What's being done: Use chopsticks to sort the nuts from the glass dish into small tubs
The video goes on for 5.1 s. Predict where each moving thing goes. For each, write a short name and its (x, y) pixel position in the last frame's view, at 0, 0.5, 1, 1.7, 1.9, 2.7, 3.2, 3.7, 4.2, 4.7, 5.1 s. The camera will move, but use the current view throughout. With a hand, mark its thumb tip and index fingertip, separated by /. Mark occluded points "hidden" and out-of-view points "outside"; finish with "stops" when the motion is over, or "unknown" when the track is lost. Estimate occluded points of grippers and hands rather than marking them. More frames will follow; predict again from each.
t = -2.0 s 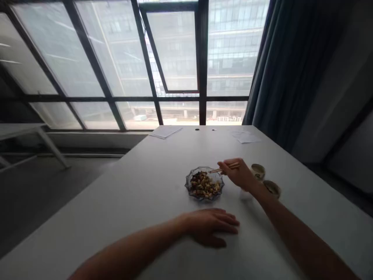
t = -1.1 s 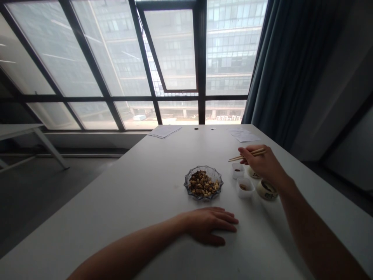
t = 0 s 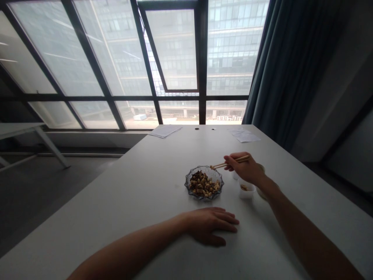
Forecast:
pair of wooden chopsticks: (230, 163) (273, 164) (257, 158) (223, 172) (223, 172) (223, 172) (225, 170) (223, 172) (240, 160) (280, 151) (275, 146)
small tan nut: (212, 167) (250, 179) hidden hidden hidden hidden hidden hidden hidden hidden hidden
right hand: (222, 157)/(225, 166) (256, 157)/(260, 167) (244, 152)/(247, 160) (217, 171)/(219, 178) (218, 170)/(220, 177) (216, 172)/(219, 177) (218, 168)/(222, 174) (216, 169)/(220, 177) (232, 156)/(234, 165) (269, 143)/(272, 150) (266, 136)/(267, 143)

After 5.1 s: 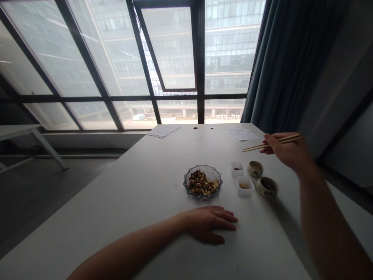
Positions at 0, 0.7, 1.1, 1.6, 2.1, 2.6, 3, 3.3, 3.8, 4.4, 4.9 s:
pair of wooden chopsticks: (272, 144) (221, 168) (222, 169) (258, 158) (257, 159) (222, 170) (216, 173) (226, 164) (255, 153) (223, 168) (220, 169)
small dark nut: hidden hidden hidden hidden hidden hidden hidden (210, 170) (237, 164) hidden hidden
right hand: (262, 135)/(264, 142) (212, 163)/(218, 171) (213, 160)/(218, 170) (244, 149)/(248, 159) (244, 153)/(248, 161) (215, 167)/(218, 174) (208, 170)/(217, 180) (218, 159)/(223, 170) (243, 147)/(247, 156) (216, 165)/(220, 173) (213, 163)/(217, 172)

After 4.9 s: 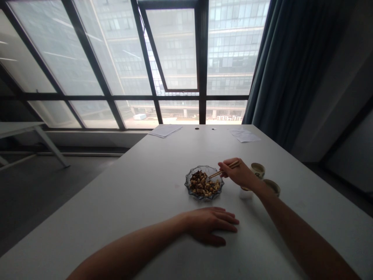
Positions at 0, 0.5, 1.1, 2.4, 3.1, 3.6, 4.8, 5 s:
pair of wooden chopsticks: (223, 170) (260, 153) (241, 161) (262, 154) (225, 172) (223, 172) (235, 166) (227, 174)
right hand: (216, 164)/(220, 173) (250, 146)/(251, 154) (232, 156)/(234, 165) (252, 144)/(254, 154) (219, 168)/(223, 177) (217, 164)/(221, 175) (226, 164)/(231, 172) (219, 173)/(222, 179)

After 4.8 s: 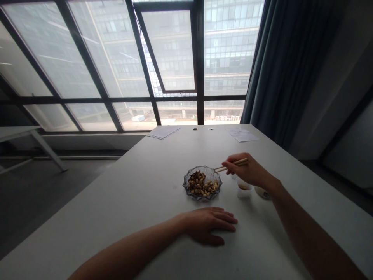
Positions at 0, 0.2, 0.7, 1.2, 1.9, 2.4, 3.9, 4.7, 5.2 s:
pair of wooden chopsticks: (230, 166) (222, 174) (223, 170) (259, 158) (253, 161) (231, 171) (260, 165) (230, 169) (222, 173)
right hand: (221, 163)/(226, 172) (214, 173)/(217, 179) (215, 164)/(220, 174) (245, 151)/(248, 160) (238, 157)/(248, 169) (219, 166)/(225, 176) (244, 157)/(248, 167) (220, 164)/(226, 174) (215, 167)/(222, 178)

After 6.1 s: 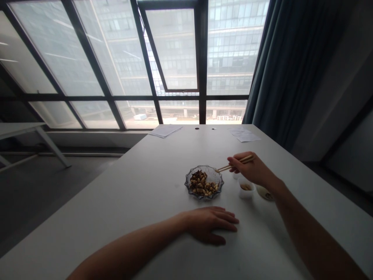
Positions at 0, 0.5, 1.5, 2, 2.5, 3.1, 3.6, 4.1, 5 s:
pair of wooden chopsticks: (235, 163) (272, 162) (231, 171) (227, 172) (268, 150) (279, 149) (247, 160) (227, 173) (275, 150)
small tan nut: (217, 170) (247, 177) hidden hidden hidden hidden hidden hidden hidden
right hand: (226, 159)/(230, 169) (256, 155)/(258, 165) (222, 164)/(225, 172) (219, 167)/(224, 176) (256, 142)/(259, 150) (270, 142)/(272, 151) (235, 155)/(239, 163) (218, 168)/(223, 177) (265, 143)/(266, 151)

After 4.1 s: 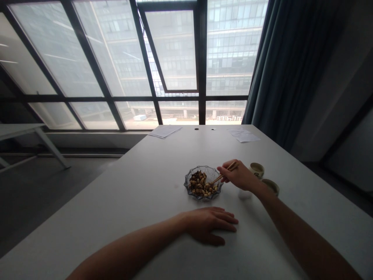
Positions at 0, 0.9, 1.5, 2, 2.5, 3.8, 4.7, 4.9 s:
pair of wooden chopsticks: (225, 173) (272, 150) (258, 153) (227, 175) (225, 174) (247, 156) (224, 176) (228, 171)
right hand: (216, 168)/(221, 177) (263, 144)/(263, 152) (248, 146)/(249, 154) (218, 173)/(223, 180) (216, 168)/(223, 179) (237, 150)/(240, 159) (213, 174)/(224, 184) (219, 167)/(225, 176)

